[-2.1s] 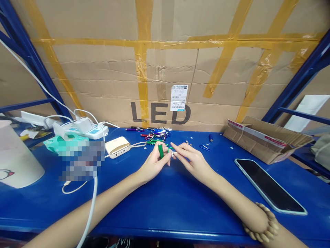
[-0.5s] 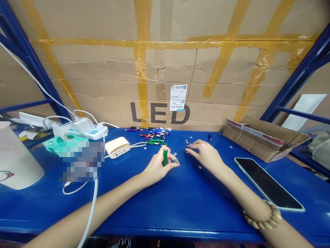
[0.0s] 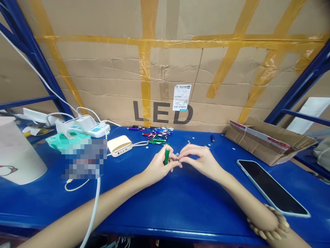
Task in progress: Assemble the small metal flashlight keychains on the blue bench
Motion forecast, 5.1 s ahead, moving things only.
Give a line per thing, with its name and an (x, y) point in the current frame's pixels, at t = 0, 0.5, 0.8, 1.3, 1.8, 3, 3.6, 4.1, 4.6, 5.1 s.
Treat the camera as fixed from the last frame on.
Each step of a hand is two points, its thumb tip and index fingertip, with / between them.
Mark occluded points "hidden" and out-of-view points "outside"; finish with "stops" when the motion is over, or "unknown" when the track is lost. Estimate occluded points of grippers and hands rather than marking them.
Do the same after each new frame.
green metal flashlight: (167, 157) (172, 161) (175, 158) (175, 163) (174, 158) (170, 152) (165, 153) (165, 153) (167, 158) (169, 161)
green carabiner clip: hidden hidden hidden (195, 151) hidden (193, 150) (180, 161) (179, 162) (179, 150) (174, 156)
left hand: (182, 160)/(172, 157) (180, 162)/(176, 165) (175, 160)/(178, 163) (172, 163)/(177, 164) (176, 159)/(182, 159) (175, 152)/(174, 155) (175, 150)/(169, 154) (174, 151)/(169, 157) (176, 162)/(167, 163) (171, 165)/(166, 167)
right hand: (180, 157)/(178, 159) (178, 156)/(176, 158) (180, 157)/(177, 159) (176, 160)/(182, 172) (176, 155)/(182, 164) (193, 152)/(193, 152) (179, 160)/(176, 159) (174, 162)/(173, 166) (180, 154)/(174, 154) (176, 160)/(174, 166)

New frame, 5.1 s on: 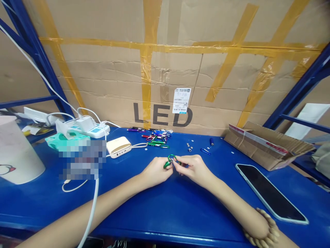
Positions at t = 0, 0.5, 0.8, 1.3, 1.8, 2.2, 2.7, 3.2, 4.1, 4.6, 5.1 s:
green metal flashlight: (167, 164) (160, 155) (163, 158) (165, 155) (166, 156) (165, 153) (165, 155) (165, 156) (172, 160) (173, 164) (172, 157)
green carabiner clip: (173, 158) (175, 161) (176, 156) (177, 159) (178, 157) (178, 153) (177, 154) (181, 159) (182, 162) stops
left hand: (169, 168)/(164, 170) (167, 159)/(161, 161) (170, 160)/(166, 160) (174, 151)/(170, 158) (176, 153)/(173, 156) (176, 155)/(177, 153) (178, 158)/(176, 162) (179, 158)/(179, 157) (178, 156)/(177, 166) (176, 166)/(180, 168) (175, 156)/(176, 162)
right hand: (174, 163)/(172, 169) (175, 165)/(177, 174) (175, 161)/(179, 172) (173, 163)/(169, 161) (176, 161)/(175, 165) (178, 157)/(174, 158) (178, 158)/(174, 156) (181, 155)/(185, 166) (177, 155)/(177, 157) (176, 162)/(186, 168) (181, 152)/(183, 157)

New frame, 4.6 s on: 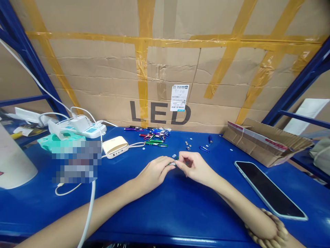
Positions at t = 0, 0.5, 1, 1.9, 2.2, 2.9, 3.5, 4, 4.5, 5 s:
green metal flashlight: (171, 164) (170, 156) (161, 153) (164, 155) (163, 155) (168, 159) (161, 153) (161, 151) (161, 149) hidden
green carabiner clip: (181, 161) (182, 161) (177, 163) (174, 162) (176, 151) (174, 152) (170, 148) stops
blue metal flashlight: (210, 139) (210, 139) (210, 139) (210, 139) (210, 139) (210, 139) (210, 139) (211, 140) (208, 140) (172, 154)
left hand: (174, 165)/(179, 167) (172, 155)/(174, 161) (168, 149)/(166, 158) (169, 155)/(167, 158) (169, 153)/(166, 158) (173, 160)/(171, 163) (166, 153)/(167, 153) (157, 150)/(162, 149) (162, 155)/(165, 152) (170, 159)/(172, 150)
right hand: (174, 162)/(184, 168) (179, 151)/(181, 156) (179, 163)/(178, 164) (171, 162)/(171, 166) (177, 155)/(174, 159) (177, 154)/(172, 154) (185, 147)/(177, 139) (212, 142)/(207, 137) (210, 142)/(207, 146) (176, 155)/(173, 151)

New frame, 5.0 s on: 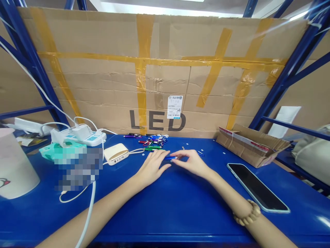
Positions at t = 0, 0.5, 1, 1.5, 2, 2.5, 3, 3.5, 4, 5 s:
blue metal flashlight: (171, 158) (164, 157) (162, 164) (162, 158) (160, 155) (163, 158) (162, 158) (162, 161) (152, 151) (156, 153)
small silver button battery: (185, 153) (185, 153) (185, 154) (173, 153) (170, 156) (169, 156) hidden hidden hidden hidden
left hand: (168, 163)/(170, 154) (164, 158)/(168, 156) (164, 166)/(166, 166) (166, 156)/(166, 163) (168, 154)/(166, 154) (170, 160)/(169, 156) (168, 161)/(168, 156) (167, 164)/(169, 160) (161, 152)/(158, 149) (162, 153)/(161, 150)
right hand: (174, 159)/(171, 156) (190, 151)/(184, 148) (186, 153)/(188, 153) (175, 154)/(174, 154) (174, 158)/(173, 158) (174, 158)/(170, 157) (173, 159)/(169, 159) (171, 165)/(167, 163) (182, 155)/(181, 149) (185, 151)/(182, 146)

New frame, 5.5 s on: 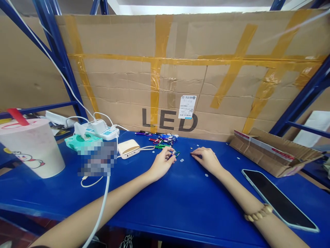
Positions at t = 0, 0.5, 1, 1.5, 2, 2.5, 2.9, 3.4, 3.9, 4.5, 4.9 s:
blue metal flashlight: (170, 154) (173, 159) stops
small silver button battery: (191, 154) (188, 157) (179, 158) hidden hidden hidden hidden hidden hidden hidden hidden
small silver button battery: hidden hidden hidden hidden hidden (190, 151) (192, 152) (191, 152) (191, 152) (180, 156) (180, 158)
left hand: (175, 156)/(176, 153) (180, 161)/(182, 159) (180, 162)/(184, 159) (179, 162)/(183, 160) (180, 163)/(184, 161) (183, 165)/(186, 163) (182, 165)/(185, 161) (183, 164)/(185, 162) (182, 165)/(185, 161) stops
right hand: (193, 154)/(190, 155) (190, 156)/(185, 153) (182, 161)/(176, 159) (182, 163)/(175, 150) (190, 154)/(190, 146) (191, 153)/(188, 153) (194, 153)/(191, 150) (192, 152)/(191, 152) (192, 153)/(191, 153) (183, 157)/(181, 156) (184, 159)/(181, 159)

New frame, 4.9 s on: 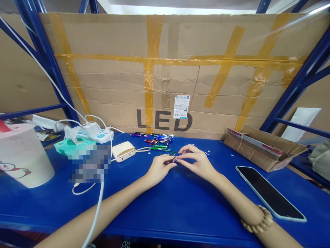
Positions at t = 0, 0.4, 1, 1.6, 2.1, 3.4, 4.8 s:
silver flashlight end cap: hidden hidden (190, 153) (182, 152) (177, 157) (179, 163) (181, 176)
right hand: (179, 160)/(176, 160) (178, 164)/(174, 161) (193, 154)/(188, 154) (182, 155)/(182, 151) (178, 159)/(178, 157) (180, 163)/(180, 168) (180, 152)/(182, 160)

